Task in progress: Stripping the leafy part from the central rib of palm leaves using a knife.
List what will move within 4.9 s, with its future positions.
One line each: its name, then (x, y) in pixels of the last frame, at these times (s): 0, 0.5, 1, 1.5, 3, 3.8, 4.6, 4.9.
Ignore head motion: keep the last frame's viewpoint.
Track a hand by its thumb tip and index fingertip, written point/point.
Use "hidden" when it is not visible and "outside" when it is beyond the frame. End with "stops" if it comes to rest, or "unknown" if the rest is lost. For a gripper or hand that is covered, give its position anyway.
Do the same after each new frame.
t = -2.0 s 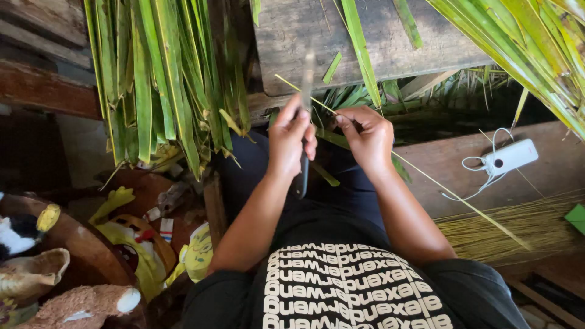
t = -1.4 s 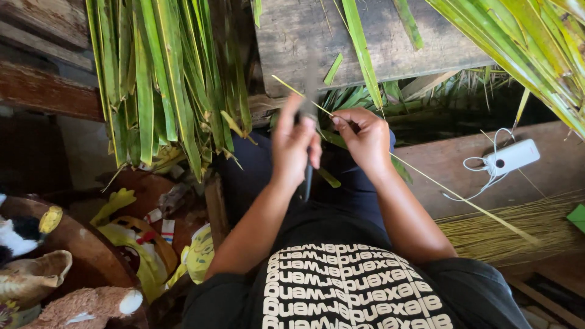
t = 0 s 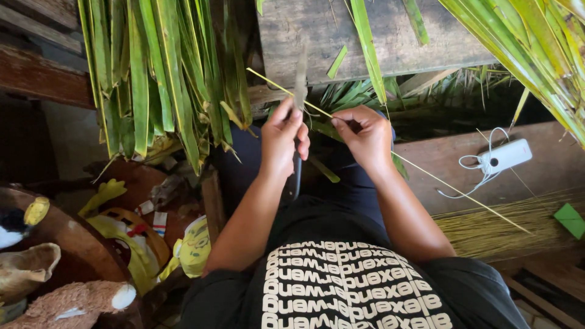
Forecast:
black-handled knife: (299, 110) (234, 107) (235, 140) (275, 144) (311, 117) (321, 133) (298, 126) (297, 128)
thin yellow palm rib: (386, 148) (394, 140) (380, 112) (359, 80) hidden hidden hidden hidden
left hand: (298, 113)/(291, 94) (236, 107)/(231, 94) (259, 153)/(231, 129) (287, 157)/(274, 138) (322, 127)/(314, 115) (334, 144)/(329, 135) (306, 136)/(298, 112) (305, 133)/(295, 110)
right hand: (338, 124)/(335, 120) (334, 123)/(330, 119) (316, 139)/(314, 138) (313, 124)/(307, 126) (350, 81)/(374, 64) (333, 144)/(327, 138) (298, 113)/(294, 110) (290, 119)/(288, 111)

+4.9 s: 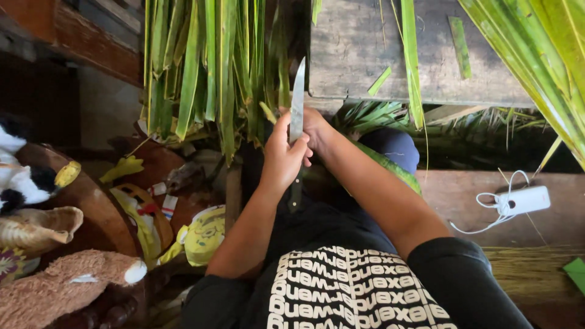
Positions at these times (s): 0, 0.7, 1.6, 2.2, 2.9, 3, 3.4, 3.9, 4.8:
black-handled knife: (296, 133) (325, 145) (331, 151) (328, 148) (328, 147) (329, 146) (320, 128) (329, 130) (324, 127)
green palm leaf with brown tip: hidden (327, 72) (313, 86) (318, 93) (316, 92) (318, 93) (313, 94) (321, 101) (323, 108)
left hand: (304, 138)/(295, 114) (321, 146)/(321, 137) (332, 147)/(332, 128) (328, 146)/(328, 129) (325, 147)/(328, 130) (326, 147)/(328, 129) (315, 133)/(314, 115) (321, 142)/(319, 123) (320, 137)/(316, 118)
right hand: (290, 123)/(288, 114) (340, 148)/(338, 140) (339, 141)/(337, 142) (343, 136)/(338, 141) (341, 139)/(338, 145) (341, 137)/(337, 145) (333, 148)/(327, 154) (330, 143)/(327, 138) (328, 136)/(325, 131)

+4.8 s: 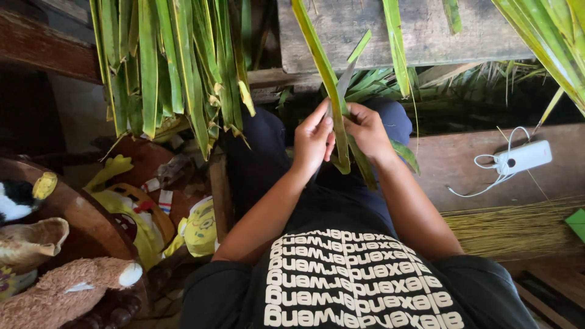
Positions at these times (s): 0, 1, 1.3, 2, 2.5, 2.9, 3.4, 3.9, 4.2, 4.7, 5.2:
black-handled knife: (333, 110) (319, 100) (331, 104) (326, 102) (324, 102) (328, 107) (312, 97) (312, 96) (321, 99) (313, 96) (303, 92)
green palm leaf with brown tip: (333, 90) (318, 87) (329, 94) (336, 100) (337, 98) (346, 108) (348, 107) (349, 109) (353, 114) (356, 119) (363, 118)
left hand: (329, 120)/(325, 100) (318, 106)/(310, 86) (329, 112)/(322, 93) (323, 106)/(317, 90) (318, 105)/(313, 90) (327, 109)/(318, 88) (310, 98)/(300, 79) (310, 97)/(300, 77) (320, 103)/(312, 82) (310, 97)/(302, 80) (300, 92)/(277, 65)
right hand: (337, 120)/(334, 114) (344, 122)/(340, 124) (335, 116)/(328, 113) (342, 114)/(336, 113) (345, 112)/(339, 109) (342, 106)/(336, 101) (344, 113)/(340, 107) (335, 104)/(330, 104) (336, 102)/(331, 100) (331, 106)/(329, 103) (346, 100)/(344, 97)

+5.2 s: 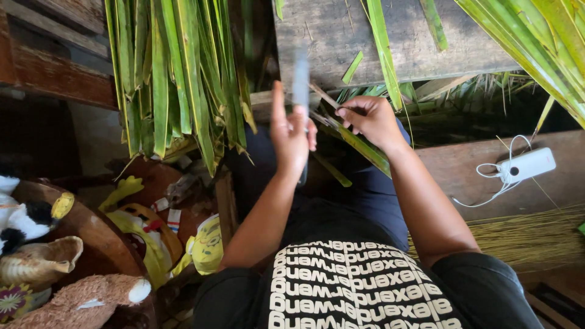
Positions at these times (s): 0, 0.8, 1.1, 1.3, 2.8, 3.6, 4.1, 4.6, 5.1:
black-handled knife: (301, 108) (338, 122) (310, 113) (345, 131) (341, 133) (335, 127) (335, 122) (327, 118) (311, 104)
green palm leaf with brown tip: (360, 130) (354, 114) (342, 114) (329, 106) (310, 88) (308, 88) (313, 90) (317, 89) (321, 104)
left hand: (298, 108)/(276, 85) (335, 127)/(332, 106) (310, 115)/(308, 98) (343, 135)/(342, 116) (341, 131)/(342, 112) (334, 126)/(335, 108) (331, 124)/(330, 107) (327, 117)/(325, 96) (309, 106)/(304, 87)
right hand: (343, 114)/(341, 111) (355, 126)/(354, 129) (363, 133)/(363, 136) (358, 131)/(358, 135) (357, 125)/(356, 122) (350, 130)/(347, 116) (349, 128)/(346, 115) (343, 127)/(339, 110) (343, 127)/(336, 114)

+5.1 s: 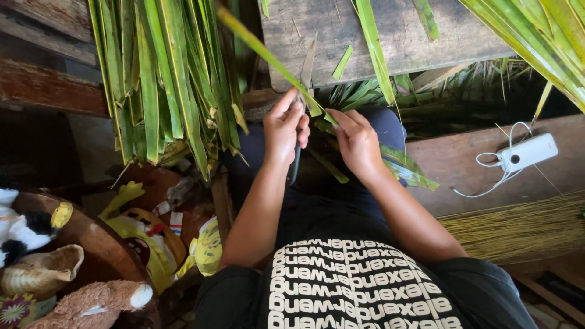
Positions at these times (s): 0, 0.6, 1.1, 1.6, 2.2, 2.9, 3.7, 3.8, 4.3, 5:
black-handled knife: (302, 102) (311, 104) (307, 103) (313, 107) (294, 102) (295, 100) (286, 92) (290, 95) (290, 92) (287, 91)
left hand: (299, 104)/(294, 85) (310, 113)/(304, 92) (304, 110)/(299, 89) (311, 115)/(303, 96) (292, 105)/(284, 87) (291, 105)/(283, 87) (284, 94)/(274, 74) (288, 97)/(277, 78) (287, 95)/(277, 76) (283, 93)/(272, 74)
right hand: (335, 125)/(326, 111) (314, 109)/(311, 100) (319, 112)/(314, 105) (321, 109)/(315, 99) (321, 112)/(315, 106) (323, 114)/(318, 108) (319, 109)/(313, 103) (313, 105)/(309, 98) (309, 100)/(304, 95) (308, 100)/(303, 94)

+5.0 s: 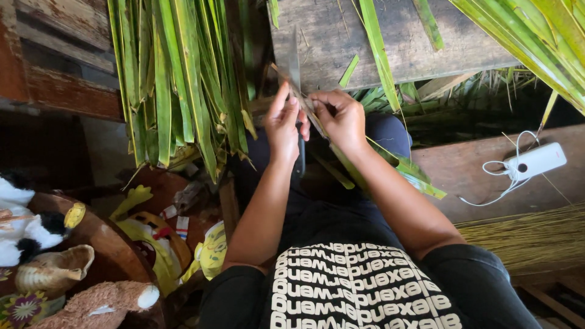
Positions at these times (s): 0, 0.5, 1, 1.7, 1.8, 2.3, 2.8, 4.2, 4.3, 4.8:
black-handled knife: (296, 97) (283, 97) (282, 97) (317, 110) (325, 119) (323, 116) (315, 109) (337, 130) (332, 126) (298, 112)
green palm leaf with brown tip: (327, 111) (338, 113) (346, 110) (345, 112) (346, 111) (346, 116) (346, 116) (352, 121) stops
left hand: (293, 99)/(282, 81) (281, 95)/(271, 78) (280, 102)/(258, 75) (315, 113)/(311, 87) (325, 120)/(318, 93) (323, 116)/(317, 91) (313, 111)/(306, 87) (337, 130)/(332, 104) (331, 126)/(327, 102) (294, 110)/(285, 90)
right hand: (316, 106)/(311, 100) (324, 107)/(319, 103) (336, 102)/(333, 98) (334, 103)/(332, 100) (333, 106)/(332, 104) (332, 111)/(333, 108) (332, 110)/(333, 107) (343, 119)/(343, 116) stops

